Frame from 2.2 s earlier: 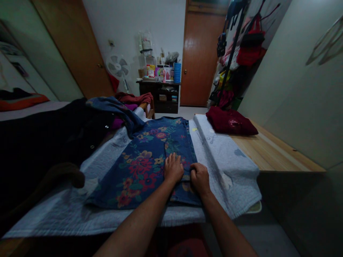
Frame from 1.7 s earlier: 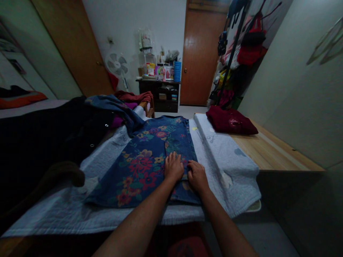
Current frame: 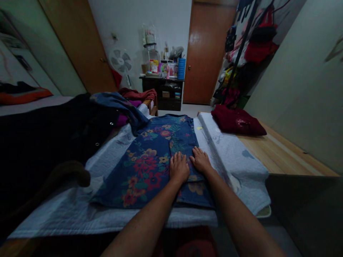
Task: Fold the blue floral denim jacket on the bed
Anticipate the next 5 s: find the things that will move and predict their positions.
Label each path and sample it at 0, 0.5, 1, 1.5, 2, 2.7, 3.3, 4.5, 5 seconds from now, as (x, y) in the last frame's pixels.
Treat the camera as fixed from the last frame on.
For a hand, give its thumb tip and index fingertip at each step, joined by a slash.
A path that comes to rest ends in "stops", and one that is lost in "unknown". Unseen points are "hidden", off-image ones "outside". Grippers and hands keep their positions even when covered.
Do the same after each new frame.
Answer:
right hand: (191, 157)/(192, 149) (195, 173)/(193, 164) (198, 175)/(194, 164) (199, 177)/(194, 164) (199, 176)/(194, 165) (192, 179)/(186, 167) (192, 183)/(193, 170) (188, 149)/(189, 144) (192, 149)/(189, 144)

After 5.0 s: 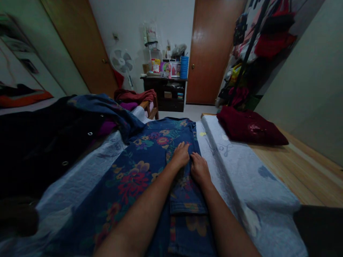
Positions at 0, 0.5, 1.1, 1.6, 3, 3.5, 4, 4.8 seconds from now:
blue floral denim jacket: (154, 173) (154, 173) (154, 173) (153, 165) stops
left hand: (186, 152)/(188, 145) (185, 151)/(181, 142) (188, 153)/(188, 144) (183, 146)/(185, 141) (182, 146)/(182, 136) (176, 143)/(180, 139) (173, 142)/(177, 140) (176, 142)/(179, 140)
right hand: (193, 162)/(190, 155) (193, 163)/(189, 156) (192, 163)/(192, 154) (190, 143)/(188, 139) (183, 144)/(179, 141) stops

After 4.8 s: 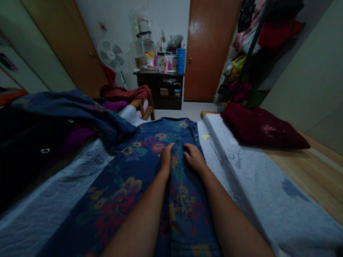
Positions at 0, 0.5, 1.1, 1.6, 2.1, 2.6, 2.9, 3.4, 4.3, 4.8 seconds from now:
right hand: (185, 153)/(182, 146) (185, 152)/(182, 146) (185, 153)/(182, 146) (185, 153)/(182, 147) (182, 155)/(181, 145) (186, 153)/(183, 146) (187, 153)/(189, 145) (191, 142)/(189, 141) (192, 129)/(193, 126) (189, 126)/(188, 127)

